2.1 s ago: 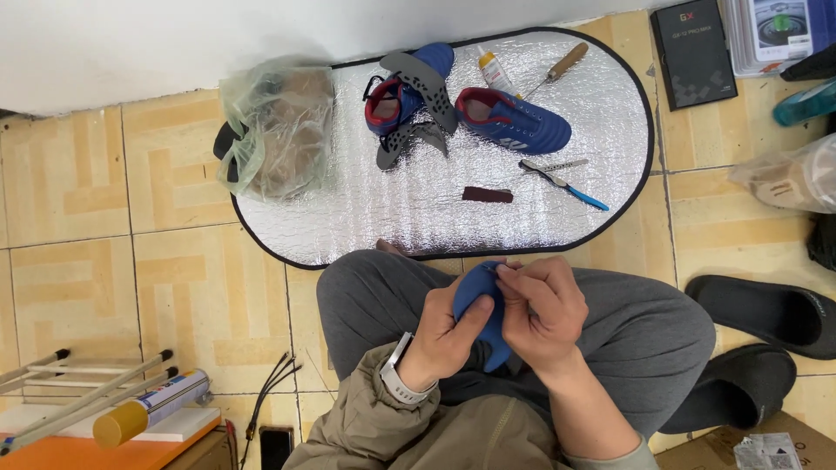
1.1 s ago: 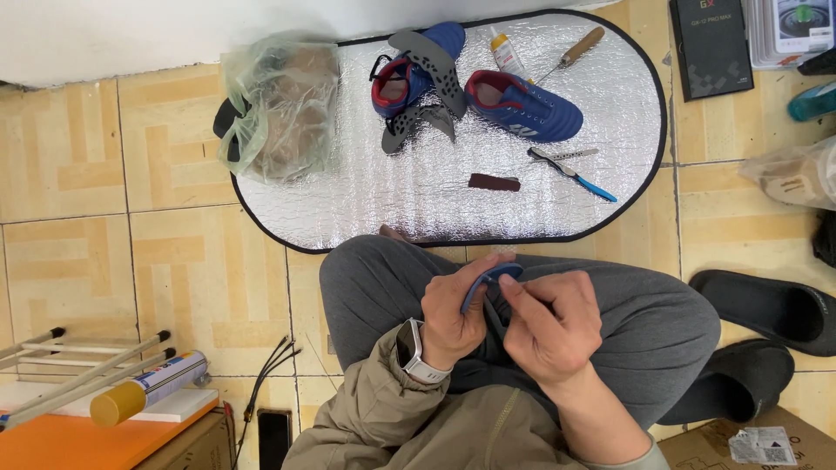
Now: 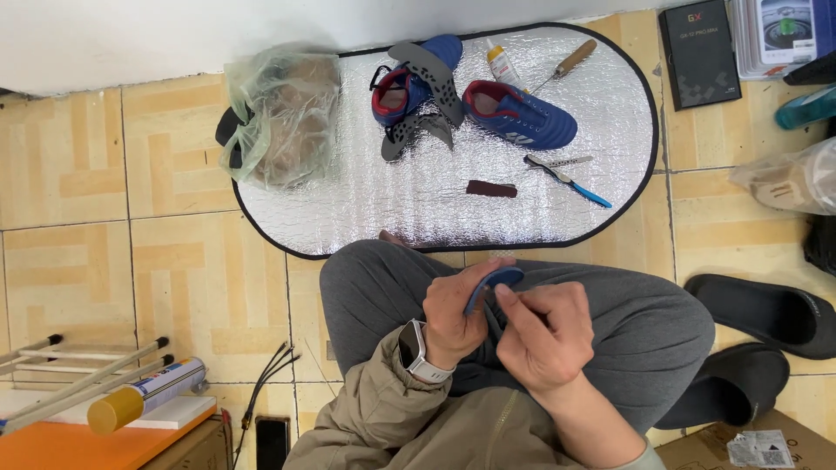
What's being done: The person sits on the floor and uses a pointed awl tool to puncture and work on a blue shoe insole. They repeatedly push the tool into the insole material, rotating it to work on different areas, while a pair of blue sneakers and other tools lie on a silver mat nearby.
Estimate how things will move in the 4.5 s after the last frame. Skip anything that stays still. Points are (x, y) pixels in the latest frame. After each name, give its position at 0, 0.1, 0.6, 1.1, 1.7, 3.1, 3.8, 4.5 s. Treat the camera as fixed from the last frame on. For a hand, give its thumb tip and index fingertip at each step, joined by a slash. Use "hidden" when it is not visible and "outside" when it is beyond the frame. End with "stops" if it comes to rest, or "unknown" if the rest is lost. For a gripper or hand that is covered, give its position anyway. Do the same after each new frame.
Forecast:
right hand: (510, 297)/(501, 292) (510, 297)/(501, 292) (511, 302)/(504, 293) (515, 309)/(504, 296) (515, 297)/(506, 290) (502, 313)/(495, 308) (502, 317)/(490, 306) (511, 315)/(502, 300)

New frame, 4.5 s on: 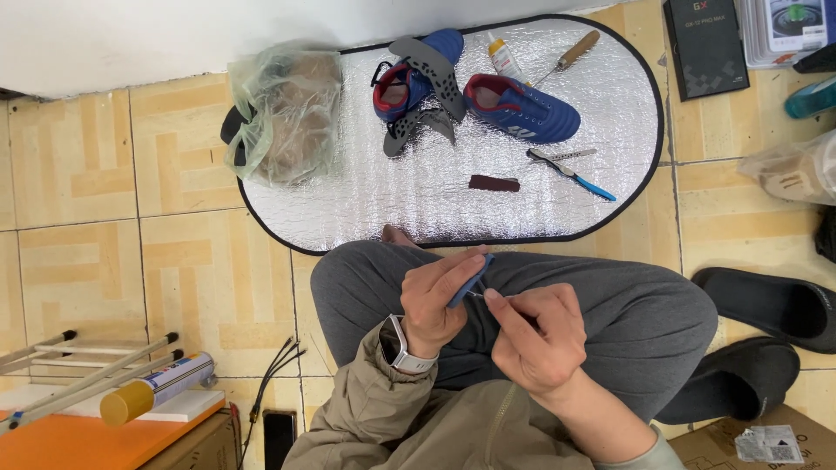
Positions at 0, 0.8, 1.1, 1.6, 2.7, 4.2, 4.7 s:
blue shoe insole: (470, 281) (469, 279) (469, 279) (471, 274) (497, 292) (511, 261) (508, 257)
awl with pale wooden handle and dark shaft: (520, 313) (516, 314) (513, 315) (552, 294) (573, 307) (536, 298) (522, 309)
left hand: (477, 277)/(482, 257) (477, 275)/(479, 259) (476, 278)/(479, 257) (444, 259)/(463, 237) (424, 279)/(450, 238) (458, 303)/(471, 260) (457, 301)/(468, 258)
right hand: (502, 309)/(491, 295) (497, 309)/(484, 296) (491, 311)/(480, 296) (543, 273)/(529, 272) (524, 308)/(536, 320) (498, 282)/(488, 270) (485, 293)/(479, 283)

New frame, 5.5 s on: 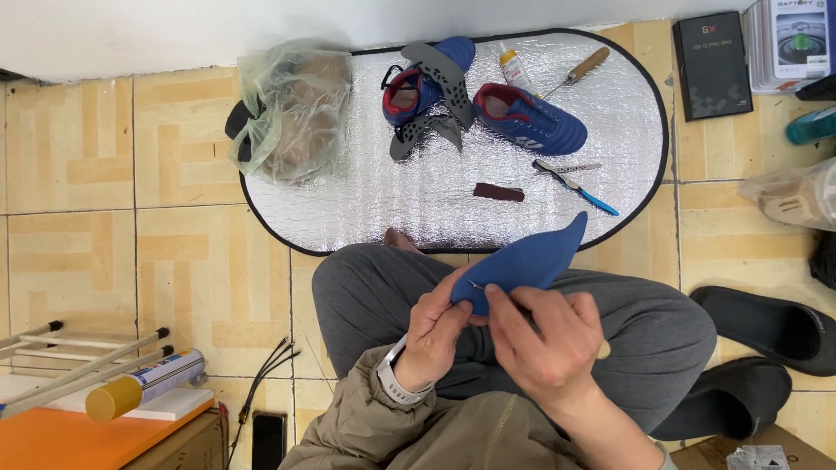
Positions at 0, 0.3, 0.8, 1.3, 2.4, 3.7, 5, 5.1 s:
blue shoe insole: (521, 265) (522, 265) (529, 268) (530, 273) (494, 261) (471, 257) (488, 251) (487, 252)
awl with pale wooden handle and dark shaft: (536, 317) (541, 313) (540, 318) (552, 314) (595, 339) hidden (549, 311) (552, 309)
left hand: (465, 308)/(481, 265) (466, 305)/(480, 263) (471, 308)/(490, 265) (476, 310)/(498, 269) (439, 287)/(449, 241) (390, 279)/(401, 236) (432, 294)/(435, 251) (432, 294)/(436, 250)
right hand: (497, 306)/(490, 289) (502, 298)/(494, 286) (499, 308)/(492, 292) (516, 298)/(508, 286) (600, 306)/(598, 296) unknown

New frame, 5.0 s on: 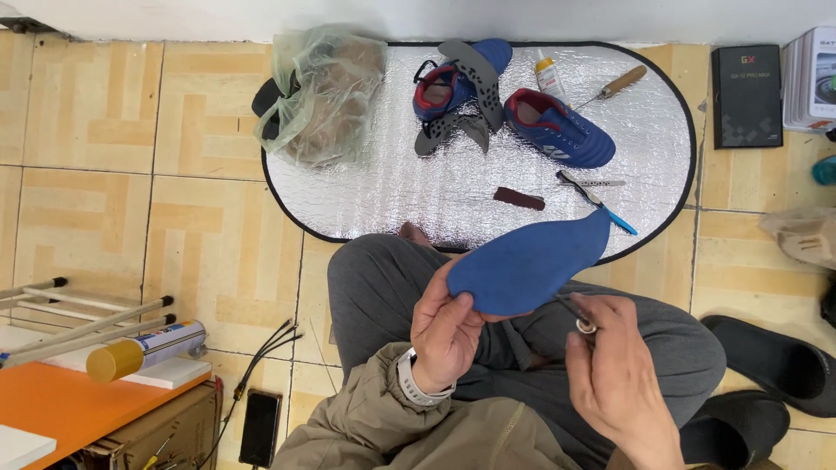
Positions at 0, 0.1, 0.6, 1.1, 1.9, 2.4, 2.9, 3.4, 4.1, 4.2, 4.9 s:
blue shoe insole: (529, 261) (528, 261) (524, 256) (514, 250) (528, 261) (533, 251) (544, 248) (545, 243) (548, 250) (544, 247) (537, 235)
awl with pale wooden handle and dark shaft: (585, 328) (588, 327) (565, 319) (547, 333) (553, 328) (569, 318) (573, 319) (562, 326) (549, 327) (549, 333) (536, 329)
left hand: (466, 297)/(473, 254) (466, 297)/(476, 254) (468, 296)/(470, 248) (457, 295)/(458, 250) (461, 297)/(468, 255) (498, 308)/(487, 261) (498, 308)/(505, 271) (492, 308)/(498, 265) (498, 311)/(501, 265) (497, 311)/(500, 264) (487, 303)/(486, 262)
right hand: (575, 338)/(579, 294) (579, 337)/(576, 292) (564, 345)/(581, 311) (550, 340)/(560, 327) (554, 333)/(564, 330) (567, 326)/(576, 321) (571, 326)/(580, 319) (560, 336)/(569, 330) (549, 332)/(558, 330) (549, 336)/(558, 333) (536, 335)/(547, 330)

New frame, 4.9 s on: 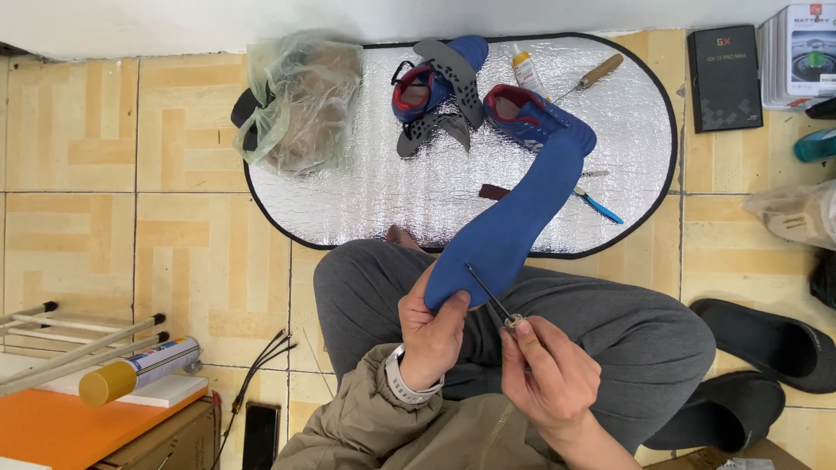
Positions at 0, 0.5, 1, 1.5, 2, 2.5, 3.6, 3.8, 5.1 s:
blue shoe insole: (509, 228) (502, 231) (522, 245) (506, 275) (502, 286) (498, 282) (496, 282) (494, 281) (516, 246)
awl with pale wooden handle and dark shaft: (513, 322) (549, 308) (571, 280) (588, 282) (588, 302) (588, 305) (578, 309) (579, 308) (556, 322)
left hand: (465, 300)/(461, 259) (465, 302)/(457, 256) (473, 318)/(474, 260) (464, 303)/(478, 284) (477, 309)/(479, 304) (479, 305)/(479, 285) (484, 307)/(485, 287) (482, 307)/(484, 285) (495, 307)/(487, 265)
right hand: (514, 328)/(524, 322) (541, 318)/(555, 293) (557, 282)/(522, 257) (563, 286)/(528, 260) (547, 300)/(523, 282) (550, 302)/(513, 283) (528, 292)/(525, 280) (527, 294)/(522, 284) (525, 304)/(518, 290)

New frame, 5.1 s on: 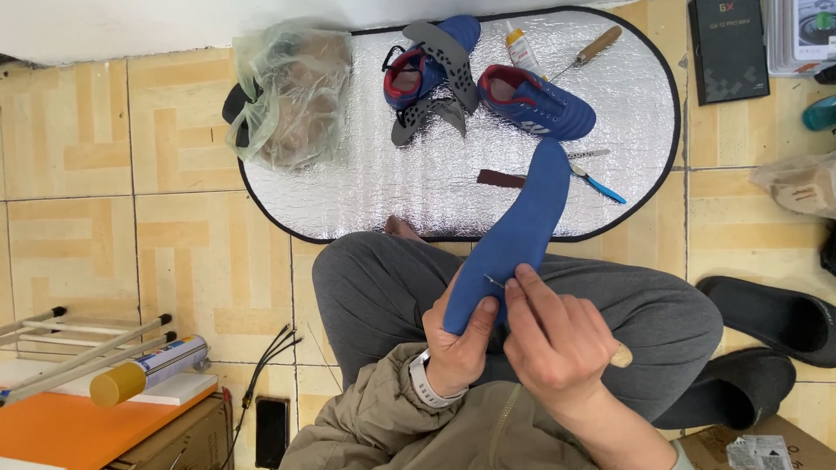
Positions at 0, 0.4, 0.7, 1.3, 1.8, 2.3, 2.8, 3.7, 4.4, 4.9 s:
awl with pale wooden handle and dark shaft: (555, 317) (552, 320) (555, 315) (536, 318) (533, 317) (536, 313) (534, 314) (536, 307) (539, 318) (543, 322)
right hand: (523, 299)/(515, 285) (521, 310)/(511, 289) (521, 300)/(513, 286) (504, 303)/(498, 290) (503, 302)/(496, 286) (506, 304)/(499, 285) (507, 301)/(498, 286) (508, 294)/(501, 276) (520, 295)/(511, 278) (520, 305)/(509, 291)

